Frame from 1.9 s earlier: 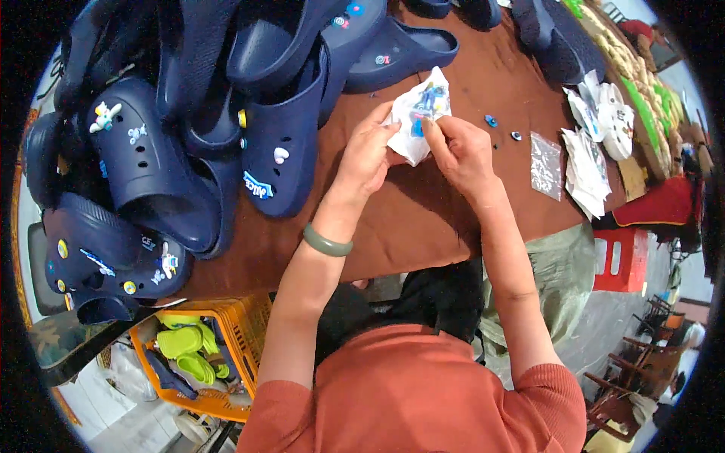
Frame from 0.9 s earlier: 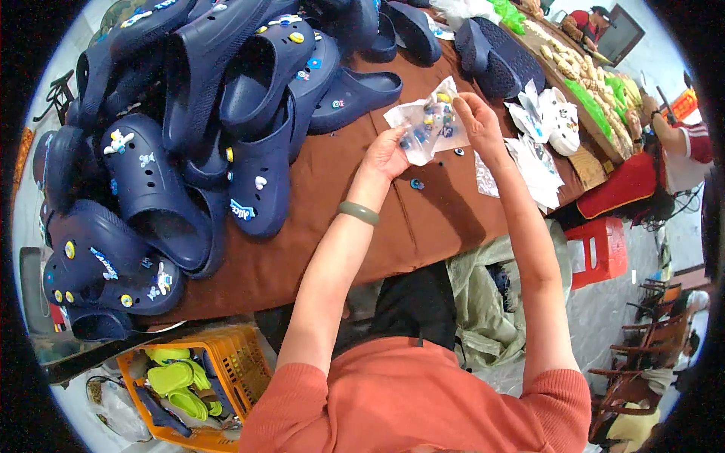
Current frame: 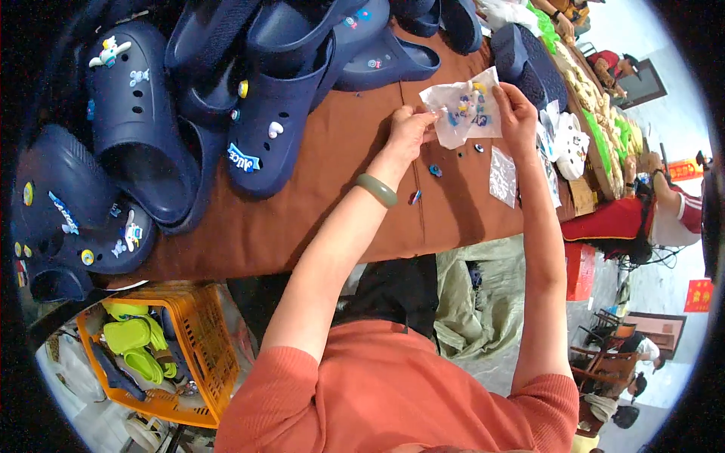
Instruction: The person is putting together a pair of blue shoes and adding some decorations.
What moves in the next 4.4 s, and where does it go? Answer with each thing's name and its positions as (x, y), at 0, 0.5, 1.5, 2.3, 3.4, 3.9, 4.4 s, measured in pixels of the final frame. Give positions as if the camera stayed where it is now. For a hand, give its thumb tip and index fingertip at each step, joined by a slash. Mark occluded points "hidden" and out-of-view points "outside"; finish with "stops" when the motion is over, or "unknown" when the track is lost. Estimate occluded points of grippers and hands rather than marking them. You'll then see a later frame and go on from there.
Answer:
white and clear charm packet: (463, 109) (462, 113) (460, 116) (466, 114) (471, 120) (476, 122) (487, 119)
left hand: (438, 110)/(438, 104) (450, 116)/(453, 108) (453, 125)/(453, 118) (450, 119)/(447, 105) (452, 125)/(440, 121) (436, 125)/(421, 115) (447, 123)/(450, 110)
right hand: (494, 89)/(490, 86) (498, 95)/(492, 93) (489, 101)/(487, 98) (492, 103)/(489, 102) (494, 109)/(496, 103) (501, 112)/(503, 106) (514, 111)/(515, 106)

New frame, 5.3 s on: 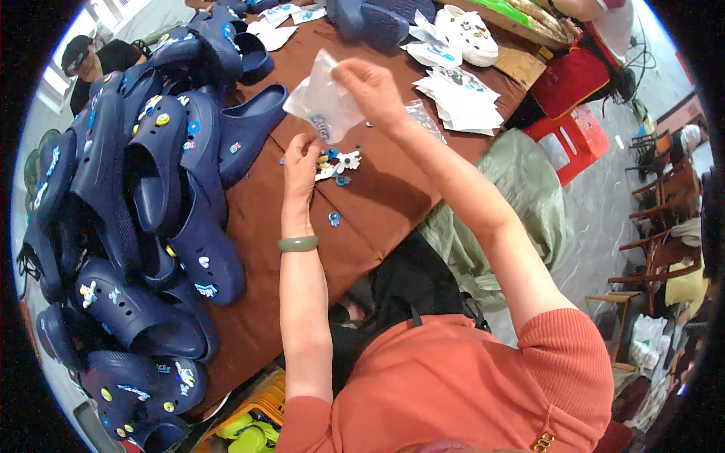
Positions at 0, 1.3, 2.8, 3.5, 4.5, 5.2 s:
white and clear charm packet: (323, 100) (409, 81) (403, 97) stops
white and clear charm packet: (429, 54) (423, 53) (301, 197) (267, 161) (252, 189) (267, 208)
left hand: (321, 140)/(320, 136) (428, 117)/(420, 98) (276, 160)/(283, 163) (259, 155)/(260, 142) (237, 193)/(233, 180) (308, 206)/(290, 210)
right hand: (336, 72)/(329, 77) (436, 58)/(441, 58) (288, 162)/(292, 153) (320, 115)/(304, 139) (305, 179)/(300, 175) (289, 198)/(296, 205)

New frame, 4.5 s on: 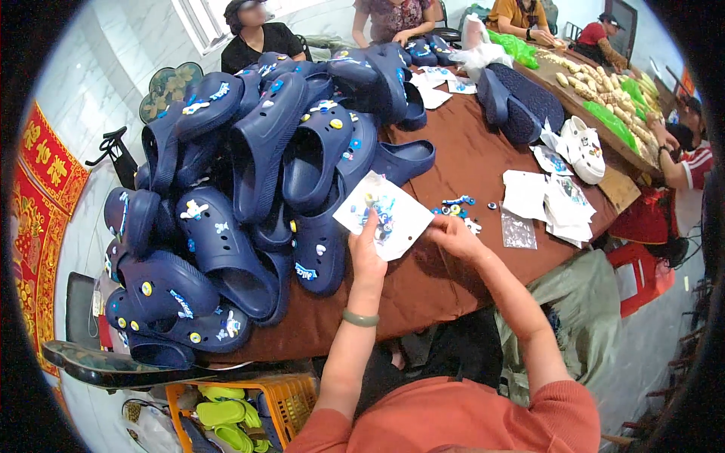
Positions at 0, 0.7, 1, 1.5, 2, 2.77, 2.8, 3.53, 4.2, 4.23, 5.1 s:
white and clear charm packet: (384, 215) (390, 236) (385, 237) (388, 238) (391, 242) (382, 244) (382, 244) (387, 251) (386, 246) (385, 247) (389, 240)
left hand: (374, 212)/(372, 200) (423, 249)/(407, 246) (423, 250)/(410, 242) (405, 235)/(410, 247) (403, 235)/(409, 248) (396, 236)/(399, 246) (396, 237)/(398, 246) (405, 235)/(402, 248) (400, 237)/(400, 248) (401, 238)/(400, 249) (410, 239)/(402, 247)
right hand: (428, 228)/(424, 223) (411, 236)/(413, 245) (403, 231)/(402, 245) (408, 241)/(402, 248) (409, 242)/(402, 248) (406, 247)/(408, 248) (406, 246)/(408, 247) (405, 250)/(401, 252) (405, 247)/(403, 251) (404, 250)/(402, 253) (410, 238)/(409, 241)

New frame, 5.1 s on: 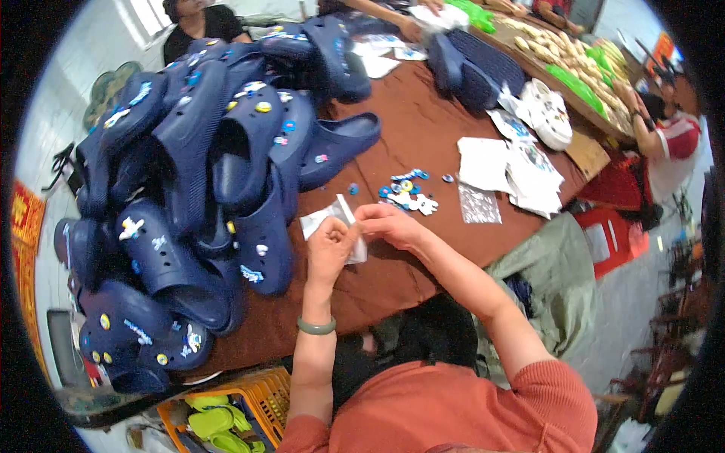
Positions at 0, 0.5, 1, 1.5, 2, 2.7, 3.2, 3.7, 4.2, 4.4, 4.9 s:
white and clear charm packet: (334, 229) (319, 236) (332, 202) (350, 204) (351, 218) (346, 226) (352, 235) (369, 233) (333, 226) (326, 227) (345, 229)
left hand: (357, 225)/(349, 235) (358, 244)/(345, 223) (315, 211)/(315, 212) (324, 213)/(326, 204) (329, 220)/(328, 218) (347, 219)/(345, 222) (343, 215)/(350, 224) (359, 213)/(359, 228) (332, 215)/(336, 228) (320, 217)/(327, 209) (344, 216)/(347, 225)
right hand: (356, 225)/(356, 227) (351, 213)/(350, 221) (356, 197)/(348, 207) (367, 198)/(364, 187) (367, 199)/(369, 188) (336, 244)/(349, 231) (344, 234)/(349, 241) (360, 226)/(363, 236) (338, 233)/(353, 236) (331, 233)/(343, 228) (339, 231)/(342, 225)

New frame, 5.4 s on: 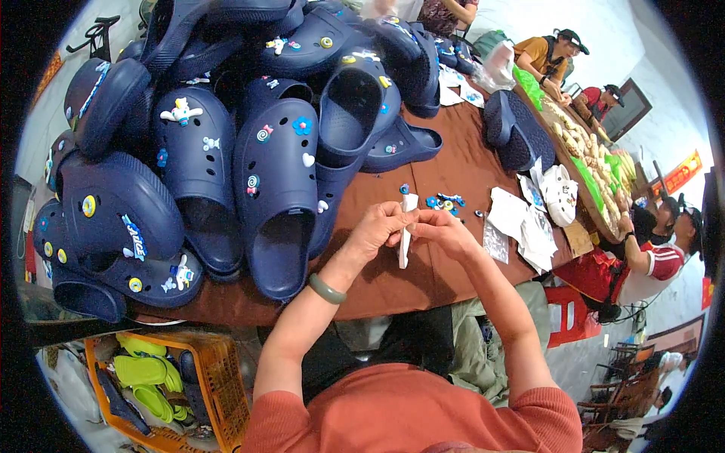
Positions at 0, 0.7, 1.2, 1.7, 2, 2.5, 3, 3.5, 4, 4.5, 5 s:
white and clear charm packet: (407, 228) (414, 230) (416, 213) (416, 227) (416, 227) (412, 226) (412, 213) (404, 201) (444, 176) (453, 176) (455, 180)
left hand: (413, 211)/(402, 224) (423, 217)/(409, 233) (421, 213)/(418, 221) (417, 216)/(415, 226) (416, 211)/(412, 225) (416, 220)/(404, 232) (408, 220)/(397, 226) (369, 170)/(413, 182) (472, 178)/(452, 148) (464, 169)/(452, 164) (466, 170)/(451, 168)
right hand: (410, 224)/(403, 230) (410, 228)/(407, 233) (421, 214)/(424, 220) (409, 222)/(405, 228) (417, 224)/(412, 232) (418, 225)/(424, 232) (435, 210)/(439, 197) (421, 227)/(426, 211) (443, 200)/(440, 203) (451, 198)/(457, 184) (452, 196)/(454, 185)

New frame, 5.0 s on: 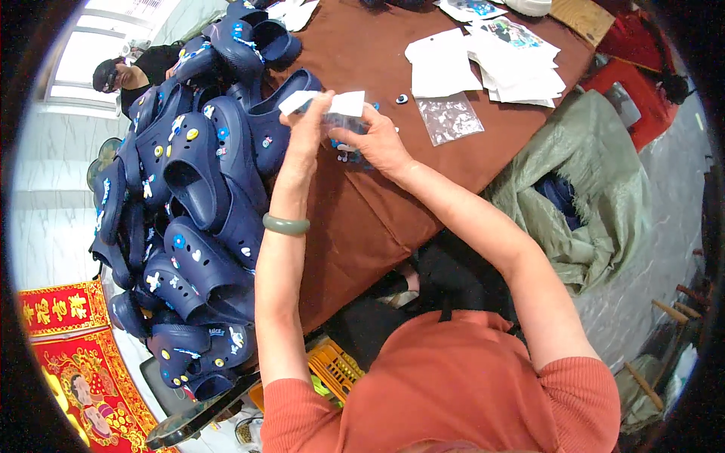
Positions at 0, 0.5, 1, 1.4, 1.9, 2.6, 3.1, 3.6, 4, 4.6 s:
white and clear charm packet: (327, 109) (322, 120) (337, 104) (307, 116) (314, 111) (327, 113) (257, 110) (333, 140) (390, 79) (425, 70)
white cartoon dog charm: hidden hidden hidden (288, 124) (302, 117) (328, 122) (328, 134) (324, 151) (321, 165) (321, 165)
left hand: (322, 91)/(321, 97) (290, 95)/(304, 106) (297, 94)/(320, 95) (262, 118)/(266, 128) (281, 106)/(284, 106) (304, 112)/(304, 116) (217, 122)/(220, 123) (297, 150)/(296, 142) (377, 71)/(382, 65) (419, 68)/(408, 57)
right hand: (334, 129)/(335, 111) (335, 138)/(335, 124) (338, 118)/(338, 106) (331, 126)/(324, 120) (332, 121)/(324, 118) (329, 129)/(321, 121) (328, 140)/(333, 130) (340, 116)/(339, 108) (429, 83)/(421, 87) (515, 55)/(527, 50)

